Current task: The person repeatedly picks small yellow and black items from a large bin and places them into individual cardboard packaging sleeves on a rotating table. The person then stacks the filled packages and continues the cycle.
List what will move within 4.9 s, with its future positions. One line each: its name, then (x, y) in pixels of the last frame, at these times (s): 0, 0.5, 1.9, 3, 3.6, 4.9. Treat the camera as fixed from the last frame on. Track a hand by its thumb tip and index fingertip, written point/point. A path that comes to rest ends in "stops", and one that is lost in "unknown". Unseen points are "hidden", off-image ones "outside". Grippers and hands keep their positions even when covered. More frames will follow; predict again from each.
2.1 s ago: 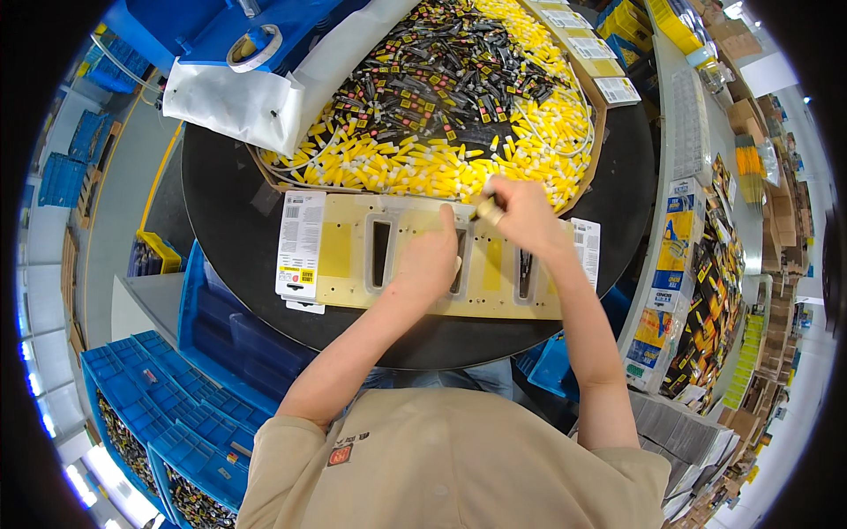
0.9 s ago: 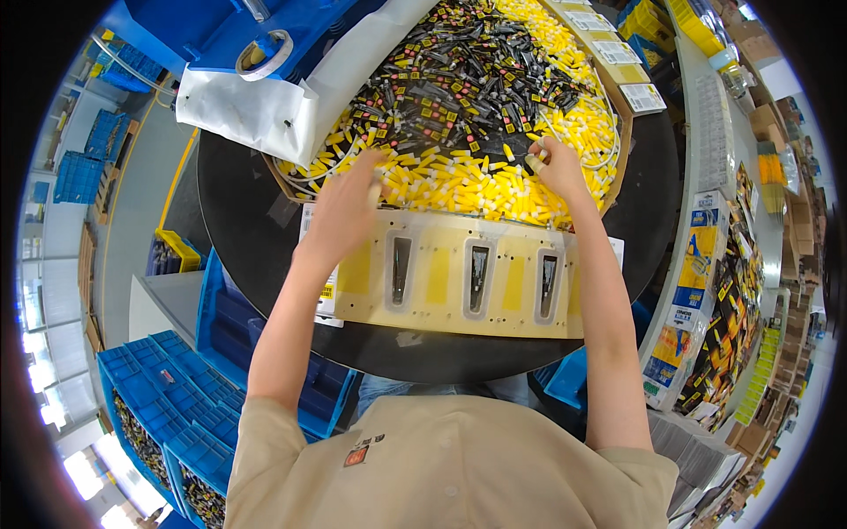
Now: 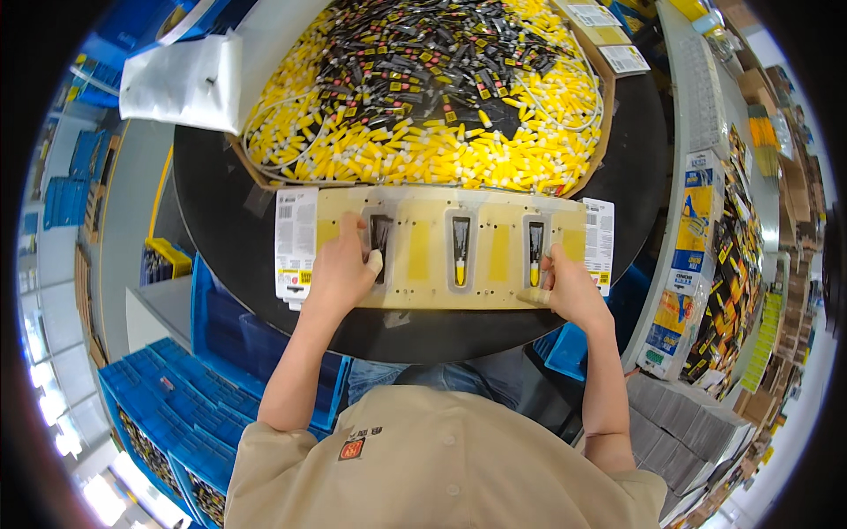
cardboard bin of tubes and nozzles: (430, 82) (430, 82) (430, 82) (425, 91) (421, 67) (430, 77)
tan three-slot jig: (450, 249) (450, 249) (450, 249) (243, 209) (488, 244) hidden
tan three-slot jig: hidden hidden hidden hidden outside (574, 4)
white backing card: hidden hidden (362, 258) (198, 156) hidden hidden
white backing card: hidden (600, 239) (533, 266) (245, 244) hidden hidden
bunch of sealed glue packs: hidden hidden hidden (634, 123) (634, 123) (738, 219)
white backing card: hidden hidden hidden hidden (338, 268) (290, 247)
clear plastic blisters: hidden hidden hidden hidden (336, 333) (524, 262)
left hand: (375, 250)/(363, 227) (406, 145)/(411, 133) (346, 281)/(332, 253) (325, 227)/(310, 172) (338, 293)/(344, 284) (525, 262)/(522, 215)
right hand: (525, 295)/(547, 272) (602, 232)/(618, 222) (554, 244)/(556, 212) (531, 332)/(517, 337) (582, 299)/(578, 299) (722, 236)/(712, 231)

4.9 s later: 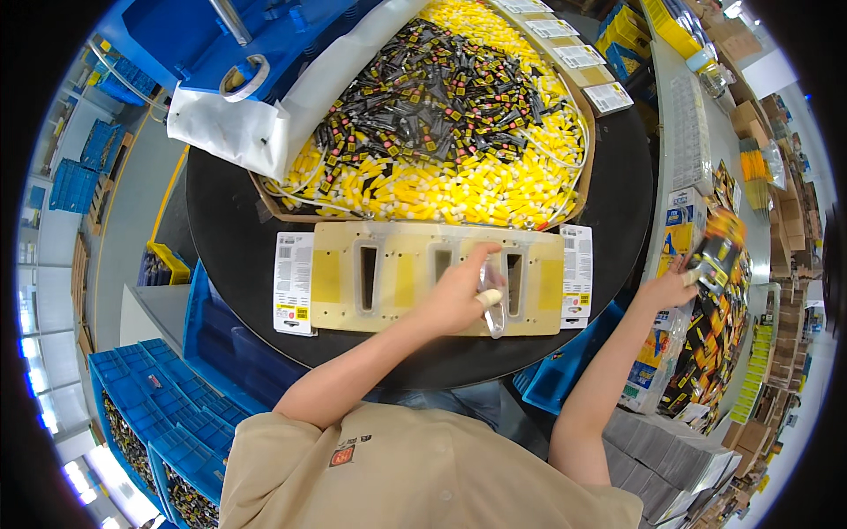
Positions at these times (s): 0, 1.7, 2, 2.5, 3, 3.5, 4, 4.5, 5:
white backing card: hidden hidden hidden hidden hidden hidden (575, 275) (580, 266) (549, 277)
clear plastic blisters: (492, 294) (365, 276) stops
black glue tube: hidden (498, 124) (485, 164) (442, 273) stops
black glue tube: hidden hidden hidden (409, 137) (388, 197) (368, 266) stops
yellow nozzle: hidden hidden hidden hidden (471, 165) (450, 307) (446, 308) (443, 302) (445, 300)
yellow nozzle: hidden hidden hidden hidden hidden (391, 178) (371, 240) (353, 301) (371, 295)
left hand: (497, 295)/(497, 252) (375, 276)/(359, 233) (355, 222)/(362, 197) (396, 159)/(411, 149) (377, 215)/(381, 202) (390, 192)/(390, 181) (390, 294)/(383, 276) (416, 311)/(436, 301) (374, 298)/(370, 287)
right hand: (700, 269)/(690, 266) (486, 138)/(493, 130) (494, 173)/(494, 168) (480, 191)/(484, 178) (471, 178)/(473, 167) (460, 313)/(467, 301) (514, 314)/(520, 309) (582, 268)/(597, 257) (545, 299)/(552, 285)

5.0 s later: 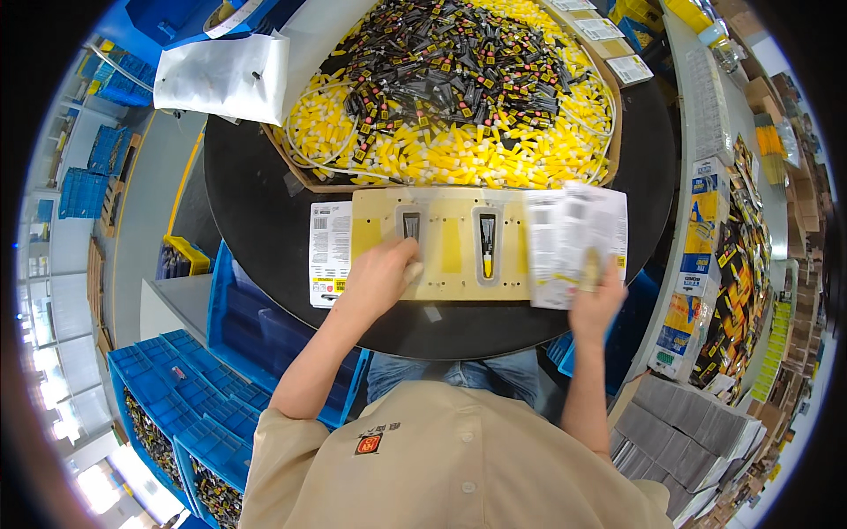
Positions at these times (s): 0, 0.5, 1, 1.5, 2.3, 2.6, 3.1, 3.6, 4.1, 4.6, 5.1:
tan three-slot jig: (596, 29) (596, 29) (596, 29) (611, 45) (541, 223) (479, 243) (469, 237) stops
tan three-slot jig: hidden hidden hidden hidden outside (579, 13) (585, 19) stops
white backing card: (330, 253) (329, 252) (408, 264) (329, 223) hidden hidden hidden hidden hidden hidden hidden
white backing card: (556, 249) (487, 260) (487, 260) (487, 260) hidden hidden hidden hidden hidden hidden hidden
white backing card: (593, 238) (565, 256) (557, 256) (557, 256) hidden hidden hidden hidden hidden hidden hidden
sealed glue pack: hidden hidden hidden (411, 251) (411, 251) (411, 251) (411, 251) (511, 165) hidden hidden hidden
bunch of sealed glue packs: hidden hidden hidden (628, 74) (628, 74) (628, 74) (470, 252) (541, 167) hidden hidden hidden
clear plastic blisters: hidden hidden hidden hidden hidden hidden (293, 288) (487, 285) (546, 231) (495, 232) (476, 234)
black glue tube: hidden hidden hidden hidden hidden hidden hidden hidden (554, 90) (559, 155) (544, 229)
left hand: (415, 267)/(410, 256) (320, 253)/(304, 241) (414, 274)/(408, 230) (340, 206)/(338, 172) (406, 297)/(412, 291) (321, 265)/(332, 260) (279, 253)/(283, 229) (483, 220)/(490, 190) (552, 248)/(549, 212) (507, 238)/(492, 200) (469, 238)/(474, 220)
right hand: (587, 263)/(593, 248) (559, 270)/(573, 241) (657, 212)/(667, 220) (605, 294)/(600, 299) (627, 268)/(624, 270) (573, 316)/(581, 318) (497, 304)/(482, 282) (559, 215)/(569, 201) (554, 95)/(562, 96) (554, 138)/(555, 133) (464, 132)/(461, 122)

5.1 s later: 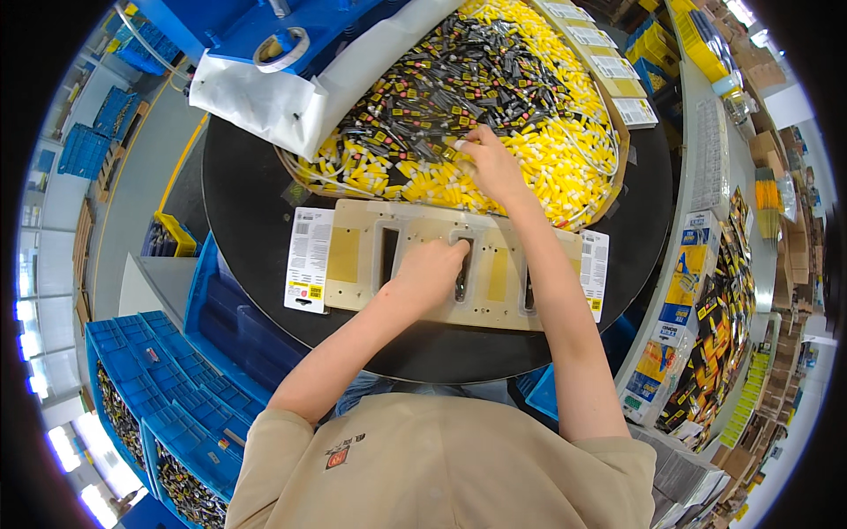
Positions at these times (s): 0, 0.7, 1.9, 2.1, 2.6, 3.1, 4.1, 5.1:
tan three-slot jig: (457, 264) (457, 264) (457, 264) (457, 264) (457, 264) (457, 264) (457, 264) (423, 253)
white backing card: (308, 258) (308, 258) (308, 258) (308, 258) (308, 258) (308, 258) (370, 267) (339, 244)
white backing card: hidden hidden hidden hidden hidden hidden (461, 278) (426, 250)
white backing card: hidden hidden hidden hidden hidden (585, 270) (486, 275) (476, 292)
clear plastic blisters: (459, 264) (385, 259) (380, 258) (380, 258) (380, 258) (380, 258) hidden hidden
black glue tube: (466, 139) (490, 217) (456, 260) (456, 260) (456, 260) (456, 260) hidden hidden
black glue tube: hidden hidden (398, 233) (384, 258) (378, 254) (378, 254) hidden hidden
yellow nozzle: hidden hidden (462, 258) (465, 301) (473, 290) (449, 299) hidden hidden
left hand: (452, 267)/(460, 250) (389, 256)/(390, 228) (389, 243)/(406, 234) (366, 271)/(386, 261) (438, 169)/(451, 162) (373, 269)/(369, 257) (360, 272)/(363, 232) (432, 269)/(429, 218)
right hand: (463, 160)/(461, 150) (485, 209)/(489, 203) (477, 254)/(468, 245) (483, 302)/(468, 289) (531, 312)/(520, 292) (478, 300)/(466, 289) (497, 282)/(507, 266) (613, 309)/(615, 307)

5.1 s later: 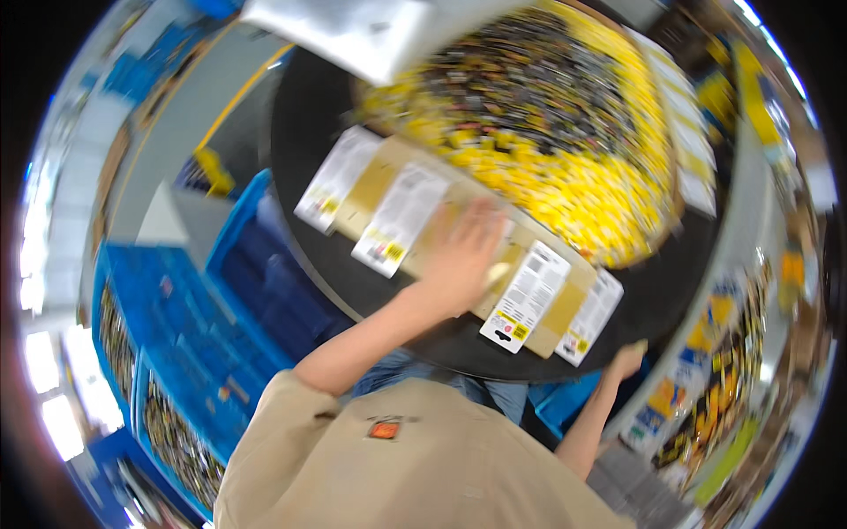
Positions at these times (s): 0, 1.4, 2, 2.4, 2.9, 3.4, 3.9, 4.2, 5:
tan three-slot jig: (682, 112) (521, 275) stops
bunch of sealed glue packs: hidden (532, 297) (490, 285) (659, 278) hidden hidden hidden hidden hidden
clear plastic blisters: hidden hidden (283, 270) (528, 296) (579, 304) (532, 286) (522, 281) (461, 263) (456, 256)
black glue tube: hidden hidden hidden hidden (659, 160) (643, 245) (596, 304) stops
black glue tube: hidden hidden hidden hidden hidden hidden (566, 158) (566, 206) (531, 275)
left hand: (487, 265)/(498, 215) (358, 293)/(353, 276) (268, 255)/(272, 240) (532, 308)/(540, 245) (578, 324)/(583, 285) (540, 299)/(547, 253) (524, 283)/(516, 241) (476, 267)/(472, 226) (536, 156)/(552, 155)
right hand: (629, 341)/(632, 339) (560, 368)/(576, 372) (479, 338)/(475, 323) (665, 322)/(669, 318) (642, 166)/(642, 153) (618, 239)/(621, 221) (561, 159)/(567, 149) (552, 212)/(562, 189) (572, 202)/(571, 194)

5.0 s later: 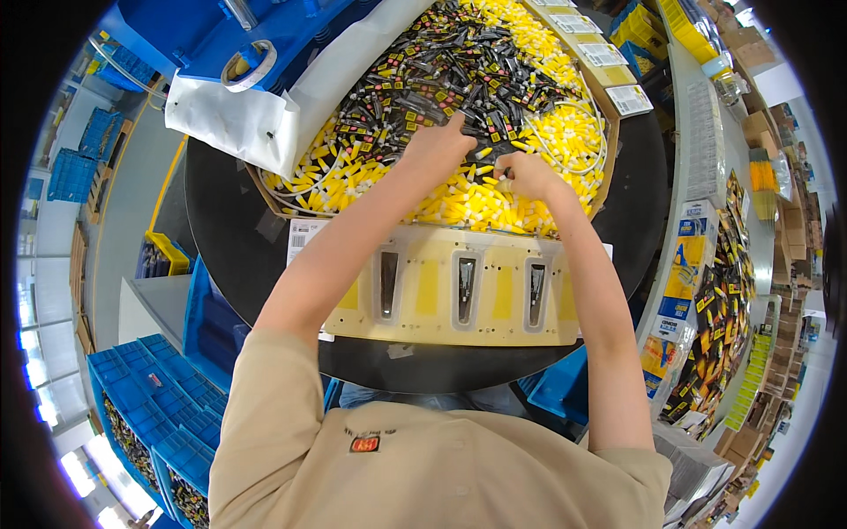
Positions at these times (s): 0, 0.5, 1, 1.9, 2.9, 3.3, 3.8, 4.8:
black rotating table: (426, 198) (426, 198) (426, 198) (426, 198) (424, 202) (427, 192) (428, 197) (407, 203)
tan three-slot jig: (455, 286) (455, 286) (455, 286) (455, 286) (455, 286) (407, 287) (245, 234) hidden
white backing card: hidden hidden hidden hidden hidden hidden (610, 218) (526, 304)
white backing card: (304, 238) (304, 238) (304, 238) (307, 268) (383, 294) (332, 277) (332, 277) hidden
white backing card: hidden hidden hidden (585, 294) (460, 302) (407, 296) (229, 201) hidden
white backing card: hidden (594, 285) (594, 285) (620, 291) (529, 305) (529, 305) (529, 305) hidden
clear plastic blisters: hidden hidden hidden hidden hidden hidden (369, 317) (264, 307)
black glue tube: (466, 132) (389, 278) (388, 279) (388, 279) hidden hidden hidden hidden
yellow nozzle: (507, 175) (460, 321) (463, 309) (463, 309) hidden hidden hidden hidden
yellow nozzle: hidden hidden (452, 167) (386, 300) hidden hidden hidden hidden
left hand: (446, 153)/(464, 146) (393, 258)/(383, 247) (444, 181)/(448, 172) (317, 271)/(283, 244) (383, 318)/(393, 270) (399, 313)/(424, 267) (377, 292)/(375, 252) (259, 276)/(265, 262)
right hand: (502, 186)/(499, 178) (478, 320)/(470, 313) (530, 327)/(544, 313) (613, 306)/(618, 301) (641, 266)/(641, 273) (605, 314)/(594, 312) (550, 347)/(543, 343) (518, 346)/(532, 321)

